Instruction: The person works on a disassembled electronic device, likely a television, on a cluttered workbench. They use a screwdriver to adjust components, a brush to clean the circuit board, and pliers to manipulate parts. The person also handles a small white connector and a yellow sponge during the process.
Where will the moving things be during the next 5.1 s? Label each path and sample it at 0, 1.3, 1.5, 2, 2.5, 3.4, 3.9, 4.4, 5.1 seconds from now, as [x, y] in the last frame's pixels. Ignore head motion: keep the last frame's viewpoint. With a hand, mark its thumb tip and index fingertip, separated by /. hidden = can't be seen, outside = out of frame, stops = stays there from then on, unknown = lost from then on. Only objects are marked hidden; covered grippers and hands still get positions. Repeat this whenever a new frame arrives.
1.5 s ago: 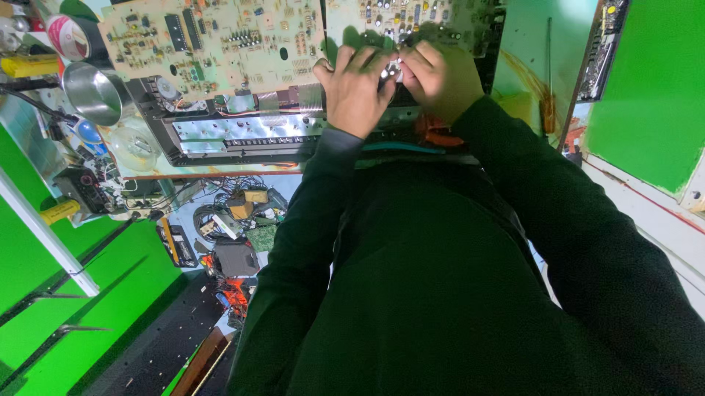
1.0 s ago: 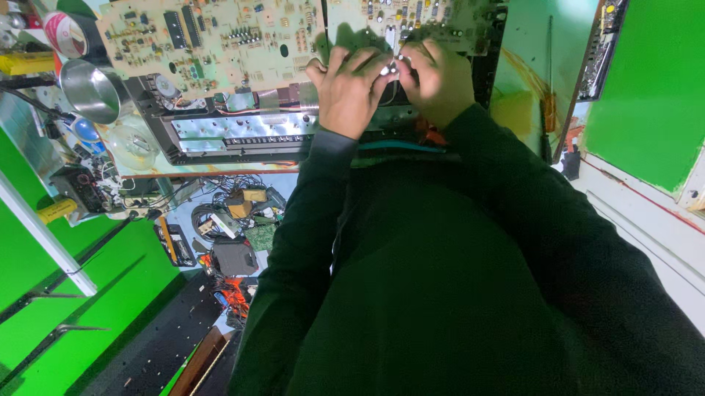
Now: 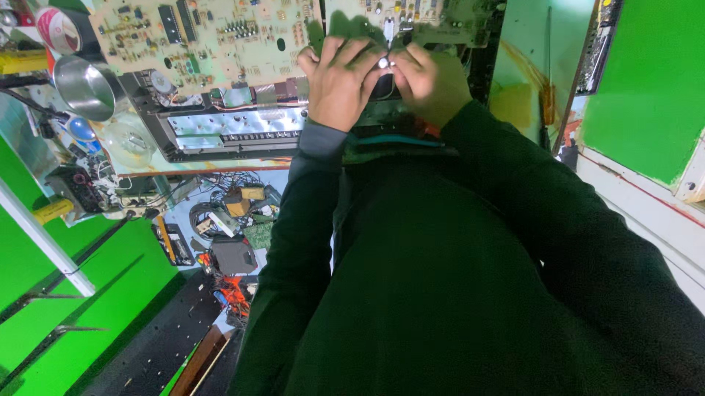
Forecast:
left hand: [376, 70]/[380, 52] [356, 72]/[358, 52] [353, 67]/[356, 51] [360, 71]/[360, 54] [360, 72]/[358, 62] [359, 70]/[358, 56] [392, 61]/[380, 32] [398, 56]/[388, 33] [394, 59]/[390, 34]
right hand: [398, 73]/[396, 59] [401, 62]/[401, 48] [396, 73]/[401, 45] [388, 74]/[398, 44] [379, 70]/[378, 50] [419, 71]/[421, 64] [417, 50]/[422, 39] [412, 40]/[415, 30] [407, 40]/[416, 20]

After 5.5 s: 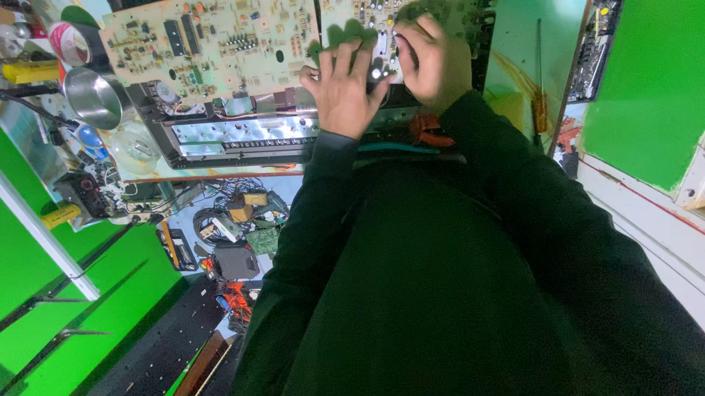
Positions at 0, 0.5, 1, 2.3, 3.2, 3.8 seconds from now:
beige circuit board with capacitors and curved cutout: [399, 24] [401, 25] [398, 25] [399, 23] [367, 28] [356, 8]
left hand: [387, 77]/[367, 40] [387, 79]/[376, 44] [388, 75]/[372, 42] [386, 82]/[345, 25] [326, 75]/[306, 41] [307, 57]/[303, 36]
right hand: [402, 42]/[399, 27] [404, 55]/[393, 36] [393, 59]/[390, 36] [386, 50]/[388, 25] [344, 43]/[353, 25] [328, 37]/[331, 18]

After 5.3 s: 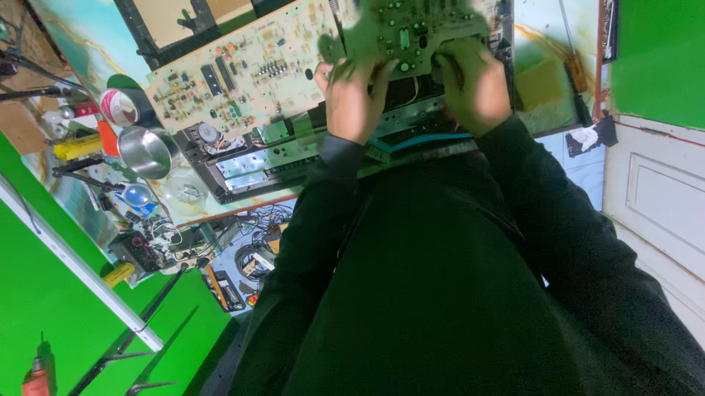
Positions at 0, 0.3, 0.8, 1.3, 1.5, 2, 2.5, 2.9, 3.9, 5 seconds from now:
beige circuit board with capacitors and curved cutout: [419, 24] [436, 22] [426, 23] [432, 24] [438, 17] [433, 24] [432, 26] [432, 26] [440, 20] [440, 20]
left hand: [388, 67]/[379, 63] [419, 80]/[418, 59] [457, 47]/[456, 26] [472, 36]/[473, 22] [478, 30]/outside [457, 7]/outside [463, 1]/outside outside [444, 38]/[440, 51] [446, 137]/[440, 139]
right hand: [443, 63]/[445, 57] [503, 46]/[503, 34] [488, 27]/[490, 10] [487, 31]/[492, 23] [494, 8]/outside outside outside outside [500, 32]/[500, 24] [519, 124]/[510, 115]

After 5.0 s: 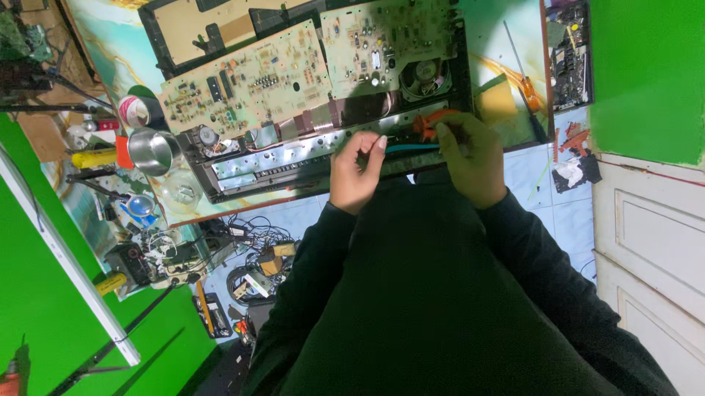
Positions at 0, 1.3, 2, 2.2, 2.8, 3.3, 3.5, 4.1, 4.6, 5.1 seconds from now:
left hand: [382, 141]/[378, 144] [423, 139]/[423, 127] [414, 148]/[414, 125] [403, 161]/[405, 153] [303, 216]/[309, 210] [230, 240]/[235, 238] [226, 236]/[233, 248] [222, 202]/[230, 203] [237, 164]/[235, 155] [268, 148]/[255, 138]
right hand: [441, 129]/[435, 122] [501, 113]/[495, 109] [493, 115]/[493, 105] [482, 121]/[478, 120] [391, 169]/[392, 163] [314, 211]/[314, 202] [309, 209]/[309, 203] [306, 172]/[306, 168] [319, 125]/[318, 118] [322, 112]/[329, 105]

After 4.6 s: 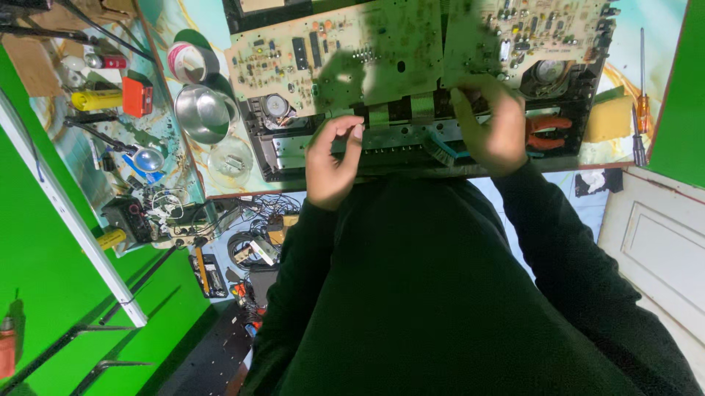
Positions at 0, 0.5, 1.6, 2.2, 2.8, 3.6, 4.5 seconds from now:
long beige circuit board with black chips: [339, 53] [339, 53] [350, 66] [349, 64] [347, 69] [350, 63] [363, 63]
left hand: [358, 130]/[357, 119] [366, 113]/[353, 100] [366, 111]/[357, 101] [366, 121]/[366, 103] [369, 118]/[362, 98] [383, 114]/[375, 83] [345, 82]/[336, 39]
right hand: [460, 99]/[461, 89] [433, 80]/[441, 73] [429, 87]/[437, 73] [380, 120]/[374, 97] [416, 86]/[418, 78] [450, 56]/[455, 38] [391, 63]/[385, 49]

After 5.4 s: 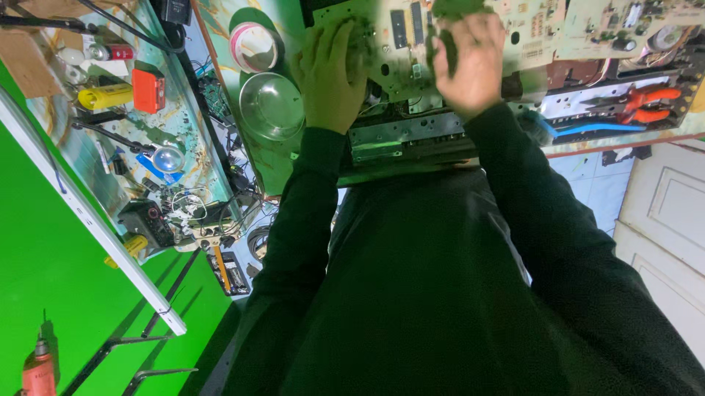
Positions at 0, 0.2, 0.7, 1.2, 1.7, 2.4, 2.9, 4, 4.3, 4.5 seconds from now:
long beige circuit board with black chips: [438, 31] [434, 34] [440, 33] [443, 35] [446, 35] [445, 30] [451, 32] [449, 34] [452, 39] [444, 39]
left hand: [359, 59]/[345, 23] [361, 62]/[344, 25] [361, 62]/[341, 15] [365, 60]/[335, 13] [345, 62]/[343, 51] [371, 43]/[369, 27] [373, 33]/[370, 26] [362, 107]/[356, 105] [385, 114]/[382, 100] [400, 109]/[393, 95]
right hand: [445, 48]/[448, 35] [429, 68]/[429, 56] [387, 34]/[381, 20] [390, 36]/[384, 16] [400, 43]/[398, 34] [396, 35]/[394, 24] [396, 34]/[395, 31] [433, 92]/[436, 92] [451, 92]/[455, 76] [446, 93]/[454, 77]

